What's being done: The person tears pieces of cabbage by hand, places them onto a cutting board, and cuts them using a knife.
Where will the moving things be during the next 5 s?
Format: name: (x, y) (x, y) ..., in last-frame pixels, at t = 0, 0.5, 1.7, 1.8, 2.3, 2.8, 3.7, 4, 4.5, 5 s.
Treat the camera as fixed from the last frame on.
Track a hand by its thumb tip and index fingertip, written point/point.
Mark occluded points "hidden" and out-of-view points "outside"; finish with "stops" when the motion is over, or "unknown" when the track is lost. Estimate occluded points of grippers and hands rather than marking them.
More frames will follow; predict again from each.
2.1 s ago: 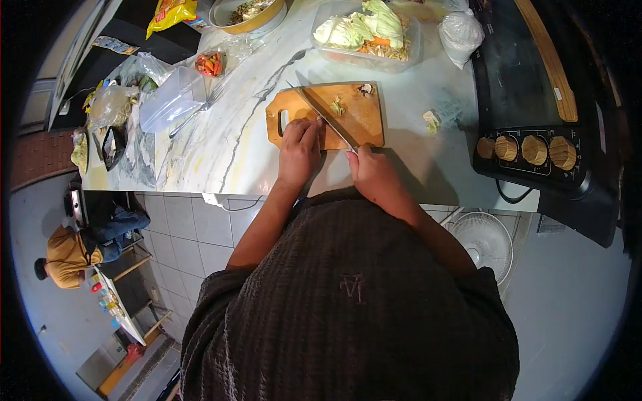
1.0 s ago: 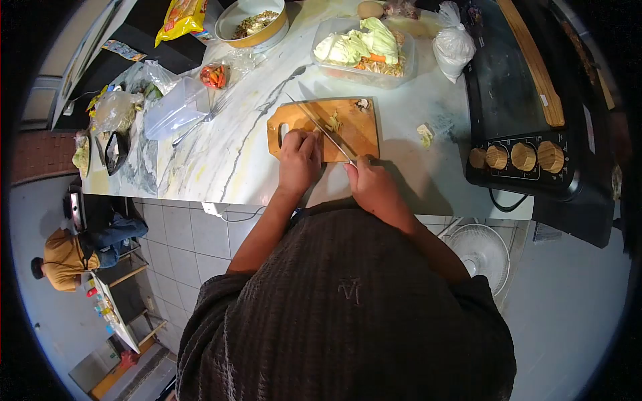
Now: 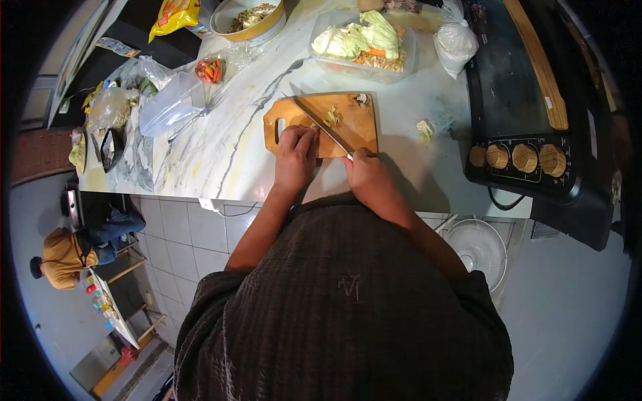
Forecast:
left hand: (316, 139)/(316, 132) (307, 143)/(314, 131) (312, 139)/(312, 133) (312, 139)/(312, 133) (311, 137)/(309, 133) (310, 138)/(309, 133) (309, 138)/(308, 134) (308, 138)/(307, 134) stops
right hand: (343, 161)/(357, 164) (349, 163)/(361, 166) (340, 160)/(354, 166) (341, 160)/(354, 163) (349, 160)/(364, 163) (344, 161)/(357, 167) (345, 162)/(360, 164) (356, 160)/(368, 166) (344, 161)/(358, 166) (345, 161)/(359, 164)

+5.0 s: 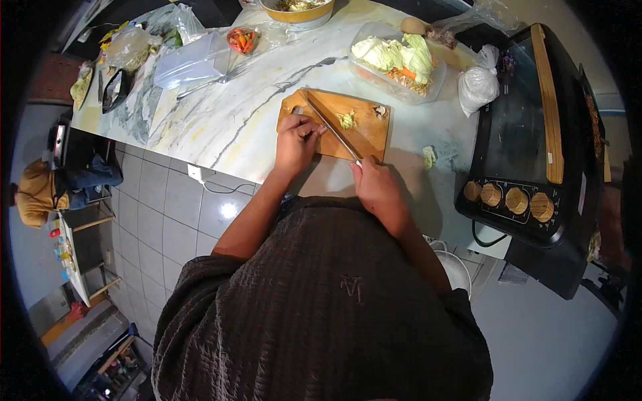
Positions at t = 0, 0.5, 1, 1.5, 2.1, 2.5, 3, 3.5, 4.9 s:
long kitchen knife: (337, 134) (342, 139) (337, 137) (336, 136) (335, 136) (345, 140) (365, 140) (384, 138) (388, 140)
small pale vegetable bits: (326, 128) (325, 129) (326, 130) (325, 129) (325, 129) (346, 121) (346, 121) (349, 118) (354, 117)
left hand: (321, 130)/(318, 126) (322, 130)/(319, 127) (321, 132)/(319, 128) (320, 131)/(317, 126) (321, 131)/(317, 129) (322, 130)/(320, 126) (325, 127)/(324, 115) (355, 125)/(341, 114) (356, 124)/(352, 115)
right hand: (352, 163)/(363, 170) (356, 172)/(367, 177) (353, 171)/(364, 180) (352, 167)/(363, 176) (348, 168)/(360, 173) (361, 175)/(372, 179) (377, 172)/(388, 179) (391, 169)/(398, 179) (393, 167)/(399, 178)

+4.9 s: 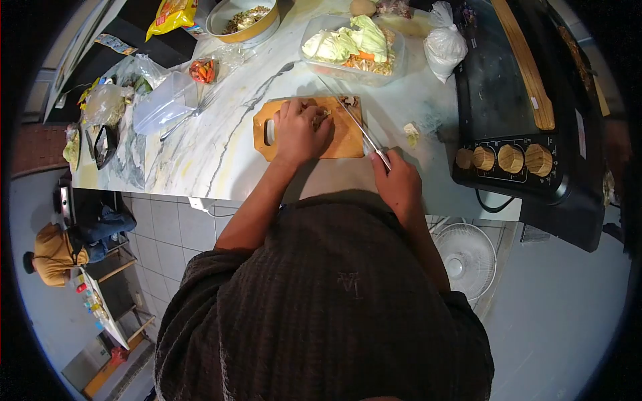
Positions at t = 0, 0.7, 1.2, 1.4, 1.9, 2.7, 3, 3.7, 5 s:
long kitchen knife: (362, 129) (356, 129) (348, 129) (348, 129) (353, 133) (347, 130) (349, 129) (354, 133) (355, 135)
small pale vegetable bits: (321, 115) (325, 114) (327, 113) (327, 113) (328, 113) (327, 113) (328, 113) (324, 117) (336, 110)
right hand: (373, 155)/(384, 164) (369, 155)/(379, 168) (367, 156)/(374, 170) (367, 158)/(375, 170) (371, 165)/(378, 176) (368, 159)/(376, 171) (368, 157)/(377, 167) (372, 163)/(379, 175) (371, 166)/(380, 177)

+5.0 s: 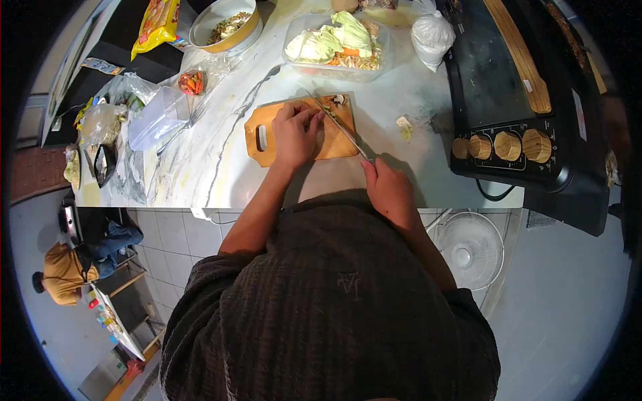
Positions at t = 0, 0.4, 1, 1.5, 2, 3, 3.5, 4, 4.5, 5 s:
long kitchen knife: (346, 133) (357, 131) (359, 124) (361, 122) (370, 125) (377, 127) (372, 130) (374, 125) (372, 127) (358, 130)
small pale vegetable bits: (325, 110) (324, 113) (328, 115) (329, 116) (327, 113) (302, 127) stops
pale green cabbage leaf: (311, 45) (311, 45) (311, 45) (311, 45) (311, 45) (311, 45) (323, 40) (320, 20) (291, 18) (270, 106)
left hand: (318, 116)/(316, 113) (313, 119)/(314, 107) (335, 126)/(324, 109) (330, 117)/(327, 114) (324, 116)/(322, 114) (342, 57)/(335, 56) (322, 54)/(321, 48) (310, 16)/(305, 17) (280, 12)/(279, 11) (263, 91)/(267, 88)
right hand: (365, 163)/(375, 174) (369, 156)/(378, 166) (375, 153)/(383, 165) (376, 154)/(384, 165) (386, 157)/(391, 168) (393, 162)/(399, 174) (389, 161)/(394, 173) (390, 159)/(396, 172) (389, 160)/(395, 173) (380, 163)/(388, 176)

